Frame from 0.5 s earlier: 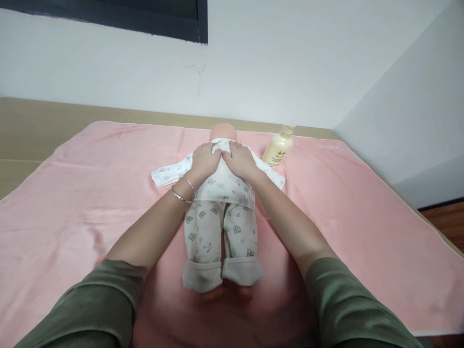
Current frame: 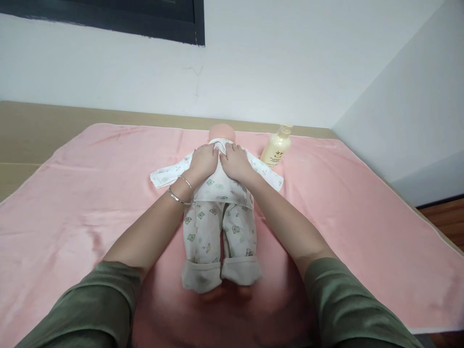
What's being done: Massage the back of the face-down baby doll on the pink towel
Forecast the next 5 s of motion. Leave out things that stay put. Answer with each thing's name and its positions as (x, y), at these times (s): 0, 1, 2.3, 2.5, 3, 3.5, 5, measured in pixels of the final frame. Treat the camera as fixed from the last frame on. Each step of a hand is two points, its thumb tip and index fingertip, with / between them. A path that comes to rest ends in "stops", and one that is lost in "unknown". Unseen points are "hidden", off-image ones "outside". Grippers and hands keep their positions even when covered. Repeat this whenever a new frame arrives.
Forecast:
left hand: (216, 147)/(217, 152) (215, 152)/(217, 152) (216, 149)/(217, 151) (222, 159)/(220, 155) (215, 147)/(215, 154) (214, 149)/(215, 155) (213, 151)/(216, 156)

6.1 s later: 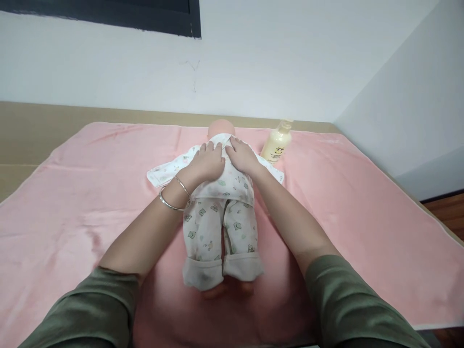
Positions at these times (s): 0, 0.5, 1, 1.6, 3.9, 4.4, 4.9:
left hand: (220, 155)/(220, 148) (211, 145)/(213, 139) (211, 147)/(215, 140) (209, 146)/(214, 142) (257, 84)/(269, 91) (251, 110)/(267, 115) (192, 92)/(220, 87)
right hand: (227, 145)/(229, 136) (219, 155)/(223, 140) (232, 140)/(228, 134) (222, 147)/(221, 137) (269, 108)/(274, 97) (266, 115)/(269, 111) (268, 121)/(269, 112)

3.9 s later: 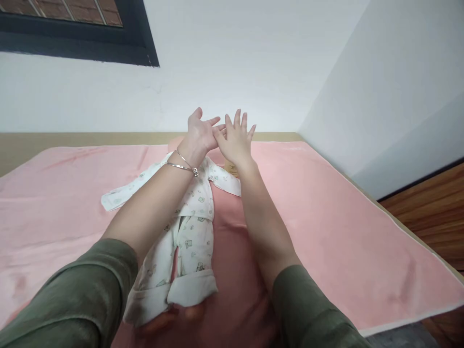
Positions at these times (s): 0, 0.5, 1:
left hand: (200, 105)/(218, 109) (200, 127)/(219, 130) (125, 116)/(157, 109)
right hand: (213, 125)/(222, 115) (216, 131)/(222, 126) (221, 135)/(224, 128)

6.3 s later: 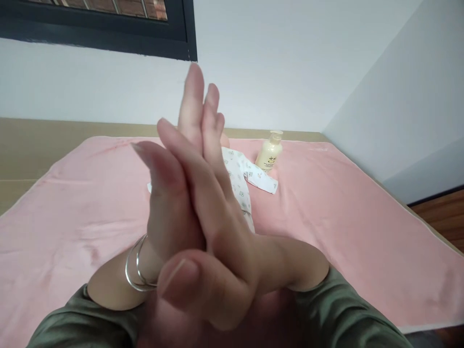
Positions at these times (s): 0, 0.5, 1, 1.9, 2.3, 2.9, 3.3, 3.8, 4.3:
baby doll in white patterned pajamas: (236, 193) (236, 193) (219, 209) stops
right hand: (124, 263)/(133, 134) (260, 140)/(248, 42) (213, 149)/(205, 137) (213, 164)/(209, 153) (206, 173)/(205, 158) (207, 170)/(207, 156) (218, 160)/(223, 149) (219, 159)/(224, 149) (218, 159)/(215, 150)

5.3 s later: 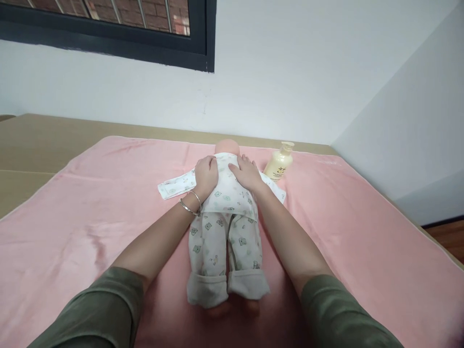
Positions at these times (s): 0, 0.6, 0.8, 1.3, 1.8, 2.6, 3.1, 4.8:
left hand: (213, 158)/(219, 160) (219, 160)/(221, 165) (224, 168)/(225, 168) (225, 169)/(223, 172) (225, 164)/(224, 166) (223, 165)/(221, 165) (219, 162)/(221, 168) unknown
right hand: (229, 162)/(237, 155) (228, 164)/(231, 162) (231, 161)/(232, 167) (229, 162)/(232, 166) (230, 164)/(233, 164) (228, 169)/(232, 168) (227, 171)/(232, 164) (225, 172)/(229, 169)

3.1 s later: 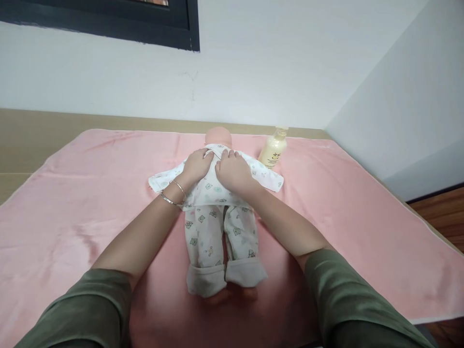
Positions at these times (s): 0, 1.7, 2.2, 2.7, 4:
right hand: (220, 159)/(226, 152) (218, 161)/(222, 158) (220, 155)/(225, 154) (222, 152)/(226, 150) (221, 150)/(225, 148)

